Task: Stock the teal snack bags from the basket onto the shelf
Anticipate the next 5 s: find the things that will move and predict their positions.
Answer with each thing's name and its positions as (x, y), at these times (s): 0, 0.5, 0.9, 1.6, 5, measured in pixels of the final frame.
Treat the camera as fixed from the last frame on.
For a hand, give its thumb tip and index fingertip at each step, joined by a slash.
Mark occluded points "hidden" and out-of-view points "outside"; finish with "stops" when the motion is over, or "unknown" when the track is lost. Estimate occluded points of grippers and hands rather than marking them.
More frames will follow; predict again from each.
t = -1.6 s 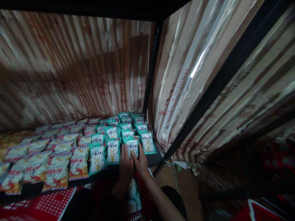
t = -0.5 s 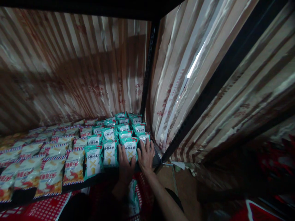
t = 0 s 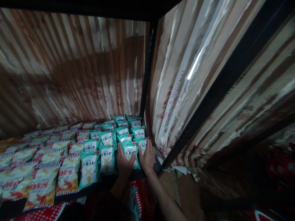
teal snack bag: (130, 154) (131, 155) (132, 154) (131, 155) (132, 163)
teal snack bag: (107, 160) (107, 160) (107, 160) (107, 160) (111, 152)
left hand: (133, 152)/(119, 144) (132, 153)/(121, 144) (135, 152)/(123, 144) (133, 158)/(120, 149) (114, 156)/(105, 148)
right hand: (140, 147)/(148, 139) (146, 144)/(152, 139) (143, 146)/(151, 139) (140, 155)/(146, 145) (117, 163)/(116, 151)

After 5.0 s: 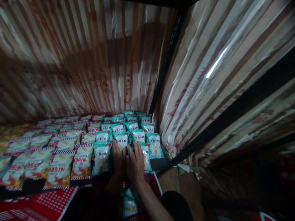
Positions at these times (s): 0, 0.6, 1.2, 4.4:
teal snack bag: (143, 158) (140, 147) (140, 148) (139, 149)
left hand: (123, 149)/(115, 141) (125, 149)/(117, 140) (127, 150)/(120, 141) (117, 189)/(117, 189)
right hand: (129, 156)/(128, 145) (134, 154)/(144, 144) (135, 155)/(144, 145) (125, 196)/(126, 188)

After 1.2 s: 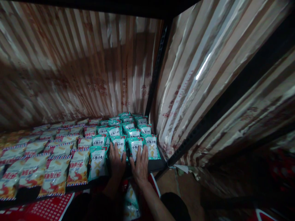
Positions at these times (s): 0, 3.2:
left hand: (123, 152)/(116, 143) (115, 192)/(115, 193)
right hand: (131, 157)/(139, 146) (122, 200)/(124, 192)

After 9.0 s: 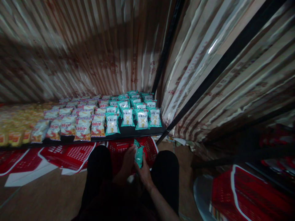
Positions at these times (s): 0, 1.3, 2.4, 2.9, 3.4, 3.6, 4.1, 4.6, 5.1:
teal snack bag: (138, 155) (136, 155) (130, 133) (130, 125) (129, 124) stops
left hand: (135, 152)/(135, 148) (136, 151)/(134, 151) (130, 130)/(128, 131) (129, 124)/(128, 122) (128, 124)/(121, 119) (129, 126)/(122, 120) (128, 132)/(129, 125) (127, 130)/(129, 123) (128, 130)/(129, 122)
right hand: (135, 161)/(141, 151) (138, 158)/(138, 155) (136, 142)/(136, 137) (132, 136)/(130, 129) (132, 135)/(130, 127) (131, 135)/(130, 127) (132, 134)/(130, 126) stops

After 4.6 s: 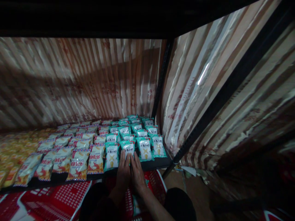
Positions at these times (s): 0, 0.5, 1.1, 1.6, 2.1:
left hand: (127, 164)/(129, 154) (128, 163)/(130, 154) (129, 163)/(130, 154) (131, 157)/(129, 149) (132, 154)/(130, 146)
right hand: (133, 166)/(132, 156) (133, 165)/(131, 155) (136, 166)/(134, 156) (142, 152)/(147, 143) (141, 152)/(146, 143)

